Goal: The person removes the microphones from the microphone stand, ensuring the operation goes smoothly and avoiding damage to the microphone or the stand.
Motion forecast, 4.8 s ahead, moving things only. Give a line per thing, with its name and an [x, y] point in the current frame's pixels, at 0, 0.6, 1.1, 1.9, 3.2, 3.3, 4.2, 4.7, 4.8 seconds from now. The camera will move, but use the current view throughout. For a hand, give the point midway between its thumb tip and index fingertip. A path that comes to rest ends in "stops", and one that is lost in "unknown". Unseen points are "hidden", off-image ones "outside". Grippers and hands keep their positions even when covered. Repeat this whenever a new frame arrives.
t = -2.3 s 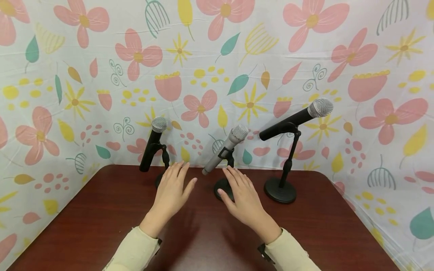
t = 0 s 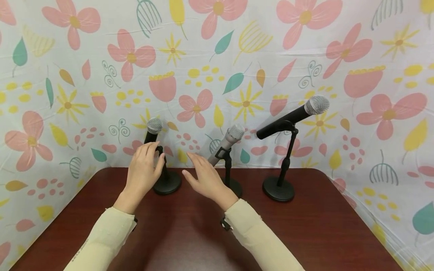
black microphone with silver grille: [149, 141] [149, 141] [149, 141] [148, 144] [150, 143] [150, 143] [154, 148] stops
left hand: [168, 149] [157, 145] [154, 142] [156, 138] [160, 137] [161, 137] [166, 140] [169, 139] [170, 139]
right hand: [192, 162] [185, 161] [180, 161] [176, 161] [172, 169] [172, 168] [175, 172] [179, 172] [179, 172]

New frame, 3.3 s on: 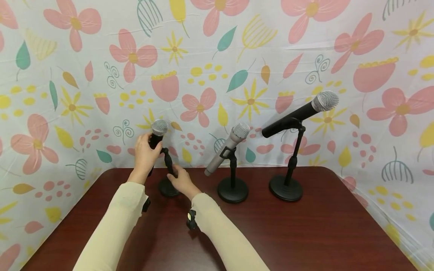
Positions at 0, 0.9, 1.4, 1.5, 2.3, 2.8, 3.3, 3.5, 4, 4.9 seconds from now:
black microphone with silver grille: [153, 145] [157, 149] [160, 150] [160, 150] [167, 148] [176, 152] [189, 158] [195, 162] [204, 164] [204, 163]
black round-base microphone stand: [170, 168] [173, 170] [176, 171] [177, 171] [185, 171] [194, 174] [206, 183] [211, 186] [219, 190] [221, 188]
left hand: [164, 138] [170, 140] [173, 139] [173, 139] [181, 138] [190, 142] [203, 151] [209, 155] [220, 160] [220, 156]
right hand: [176, 169] [179, 172] [183, 172] [184, 173] [192, 174] [200, 178] [211, 187] [216, 191] [225, 195] [226, 192]

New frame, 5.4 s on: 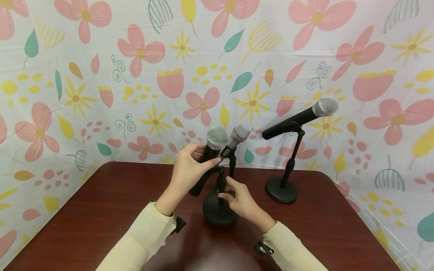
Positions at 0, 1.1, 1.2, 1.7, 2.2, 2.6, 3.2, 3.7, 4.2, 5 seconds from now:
black microphone with silver grille: [206, 160] [186, 150] [184, 152] [182, 162] [178, 167] [175, 172] [171, 178] [171, 185] [173, 198] [169, 205]
black round-base microphone stand: [221, 186] [222, 180] [221, 180] [216, 177] [210, 172] [206, 169] [201, 165] [200, 166] stops
left hand: [220, 153] [196, 138] [195, 139] [190, 145] [186, 151] [183, 156] [179, 161] [179, 167] [182, 179] [179, 185]
right hand: [225, 191] [226, 187] [225, 186] [219, 182] [212, 175] [210, 174] [205, 171] [204, 170] stops

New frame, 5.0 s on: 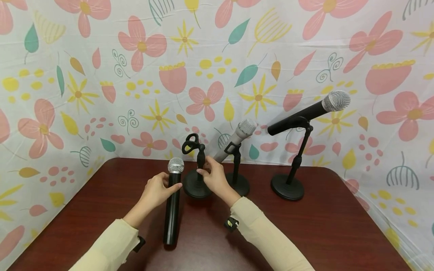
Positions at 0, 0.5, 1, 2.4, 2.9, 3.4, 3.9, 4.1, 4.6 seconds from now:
black microphone with silver grille: [173, 202] [173, 205] [175, 212] [177, 223] stops
black round-base microphone stand: [201, 163] [201, 162] [199, 162] [190, 157] stops
left hand: [183, 183] [183, 186] [186, 196] [190, 206] [190, 205] [191, 204] [191, 204] [192, 204] [187, 200]
right hand: [205, 167] [205, 166] [205, 165] [198, 159] [196, 160] [196, 160] [197, 160] stops

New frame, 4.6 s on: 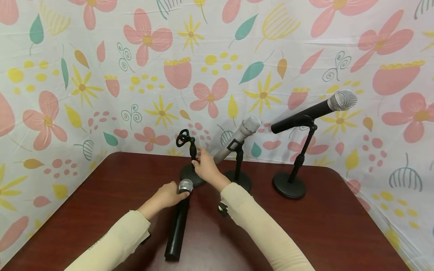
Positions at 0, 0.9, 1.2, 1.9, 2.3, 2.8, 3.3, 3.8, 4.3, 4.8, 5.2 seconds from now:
left hand: [190, 196] [195, 179] [199, 172] [213, 159] [219, 151] [231, 146] [238, 138] [243, 133] [248, 133] stops
right hand: [202, 154] [221, 168] [233, 167] [254, 160] [257, 160] [253, 164] [248, 164] [244, 165] stops

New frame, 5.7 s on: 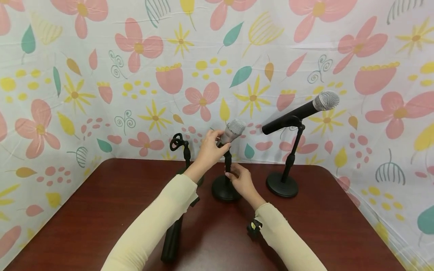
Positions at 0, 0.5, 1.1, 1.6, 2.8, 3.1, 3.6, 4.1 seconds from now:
silver microphone: [222, 142] [218, 146] [214, 147] [214, 146] [214, 147] [214, 148] [214, 147] [215, 144]

